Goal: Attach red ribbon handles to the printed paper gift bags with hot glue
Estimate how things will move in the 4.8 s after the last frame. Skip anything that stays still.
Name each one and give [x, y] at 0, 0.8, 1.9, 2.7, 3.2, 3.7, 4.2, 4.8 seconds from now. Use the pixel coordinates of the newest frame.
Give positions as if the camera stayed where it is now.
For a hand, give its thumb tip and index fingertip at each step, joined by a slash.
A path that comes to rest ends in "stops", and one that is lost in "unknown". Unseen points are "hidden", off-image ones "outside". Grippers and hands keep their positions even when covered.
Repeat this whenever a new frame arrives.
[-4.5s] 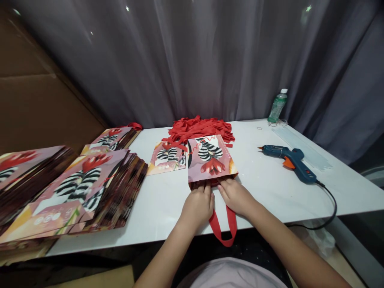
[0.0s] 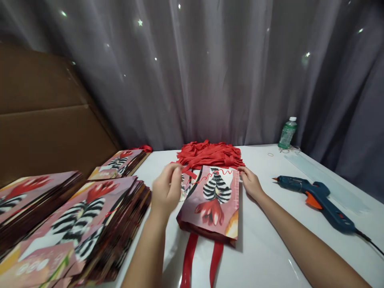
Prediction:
printed paper gift bag: [212, 202] [212, 201] [213, 203] [216, 196] [215, 191] stops
red ribbon handle: [188, 170] [181, 138] [253, 247] outside stops
red ribbon handle: [189, 260] [189, 260] outside outside stops
left hand: [183, 172]/[184, 169] [180, 146]/[184, 148] [213, 239]/[217, 240] [204, 235]/[208, 234] [207, 229]/[214, 217] [208, 231]/[214, 217] [208, 233]/[213, 227] [211, 229]/[216, 220]
right hand: [242, 171]/[236, 169] [236, 168]/[232, 164] [233, 178]/[231, 181] [236, 259]/[221, 244] [231, 238]/[220, 219] [230, 238]/[218, 216] [229, 240]/[221, 224] [229, 240]/[220, 222]

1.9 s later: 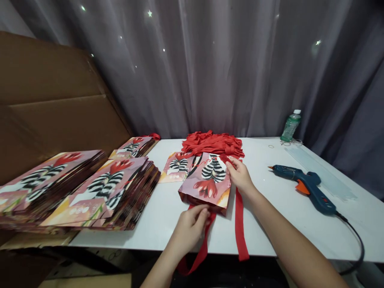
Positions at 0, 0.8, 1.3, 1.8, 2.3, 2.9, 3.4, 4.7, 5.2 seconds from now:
printed paper gift bag: [208, 181] [212, 177] [212, 174] [213, 174] [212, 175] [214, 175] [213, 177] [217, 161] [205, 157]
red ribbon handle: [239, 218] [239, 248] [239, 248] [239, 248] [239, 248] [239, 248] [239, 248] [242, 216] [240, 221]
red ribbon handle: [193, 267] [204, 271] [204, 271] [204, 271] [204, 271] [204, 271] [204, 271] [191, 172] [182, 196]
left hand: [206, 208]/[209, 210] [199, 206]/[203, 207] [202, 202]/[209, 194] [203, 203]/[209, 194] [203, 205]/[208, 202] [206, 203]/[211, 197] [206, 200]/[210, 193] [207, 164]/[220, 166] [216, 171]/[213, 181]
right hand: [226, 162]/[225, 164] [223, 223]/[213, 213] [222, 210]/[215, 196] [221, 210]/[213, 194] [220, 212]/[215, 200] [220, 212]/[214, 199] [223, 214]/[213, 195] [226, 164]/[223, 171] [222, 175]/[222, 182]

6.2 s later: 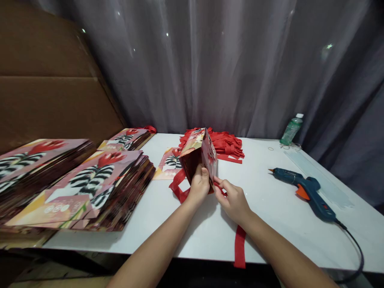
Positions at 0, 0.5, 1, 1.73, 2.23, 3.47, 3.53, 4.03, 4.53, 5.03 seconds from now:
printed paper gift bag: [199, 157] [201, 155] [204, 155] [211, 154] [197, 151] [197, 150] [195, 153] [206, 153] [205, 154] [203, 156]
red ribbon handle: [240, 237] [240, 239] [241, 236] [243, 226] [240, 215] [233, 214] [223, 220] [228, 206] [225, 209] [223, 211]
red ribbon handle: [175, 186] [178, 189] [179, 191] [183, 191] [178, 184] [179, 187] [180, 189] stops
left hand: [204, 167]/[209, 166] [209, 169]/[209, 175] [214, 170]/[212, 177] [219, 173]/[214, 178] [208, 165]/[198, 162] [204, 166]/[203, 164] [204, 165]/[203, 163] [215, 166]/[212, 160] unknown
right hand: [217, 188]/[217, 193] [218, 188]/[214, 190] [220, 188]/[221, 196] [216, 194]/[222, 197] [224, 192]/[229, 202] [244, 169]/[239, 172] [233, 172]/[229, 175] [223, 179]/[223, 187] [223, 182]/[224, 188] [221, 186]/[221, 190]

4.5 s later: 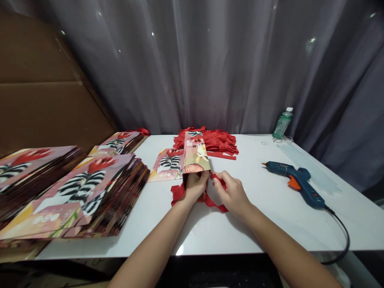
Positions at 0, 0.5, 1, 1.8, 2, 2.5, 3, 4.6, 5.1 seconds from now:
printed paper gift bag: [197, 154] [196, 155] [198, 155] [208, 155] [208, 155] [207, 152] [204, 152] hidden hidden
red ribbon handle: [219, 206] [218, 208] [217, 208] [226, 202] [226, 202] [224, 203] [222, 203] [211, 209] [212, 227]
right hand: [216, 180]/[217, 186] [214, 184]/[214, 188] [215, 183]/[211, 183] [215, 180]/[231, 187] [216, 184]/[228, 190] [216, 180]/[221, 190] [214, 179]/[217, 186] [216, 225]/[206, 217] [216, 231]/[217, 242]

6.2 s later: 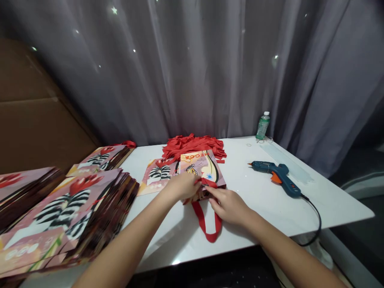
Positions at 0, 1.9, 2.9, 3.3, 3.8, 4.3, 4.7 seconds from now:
red ribbon handle: [212, 238] [214, 224] [204, 223] [205, 241] [209, 243] [210, 238] [226, 262]
red ribbon handle: [207, 182] [189, 171] [196, 171] stops
left hand: [200, 181]/[201, 180] [189, 188]/[196, 185] [194, 206]/[204, 191] stops
right hand: [211, 199]/[204, 188] [215, 189]/[210, 189] [203, 242]/[210, 231] [209, 251]/[206, 252] [196, 247]/[199, 221] [202, 238]/[203, 218] [222, 232]/[218, 216]

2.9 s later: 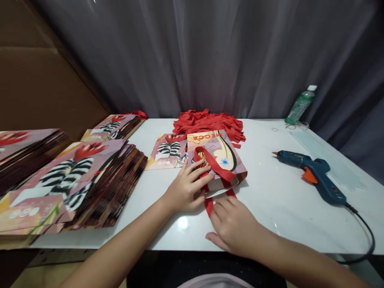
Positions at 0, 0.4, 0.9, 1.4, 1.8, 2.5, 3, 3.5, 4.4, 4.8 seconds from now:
red ribbon handle: [209, 206] [209, 224] [213, 228] [214, 224] [230, 252] [231, 255] [231, 254] stops
left hand: [200, 190]/[214, 177] [201, 190]/[215, 177] [202, 191]/[216, 176] [203, 189]/[216, 176] [203, 188]/[216, 176] [202, 188]/[215, 176] [203, 189]/[216, 176] [209, 189]/[215, 170] [212, 188]/[214, 165] [211, 189]/[214, 166]
right hand: [208, 230]/[216, 219] [213, 242]/[210, 241] [199, 237]/[205, 206] [207, 230]/[210, 204] [231, 225]/[227, 205] [231, 213]/[229, 195] [235, 206]/[231, 194] [234, 195]/[227, 193] [234, 200]/[227, 195] [221, 214]/[212, 204]

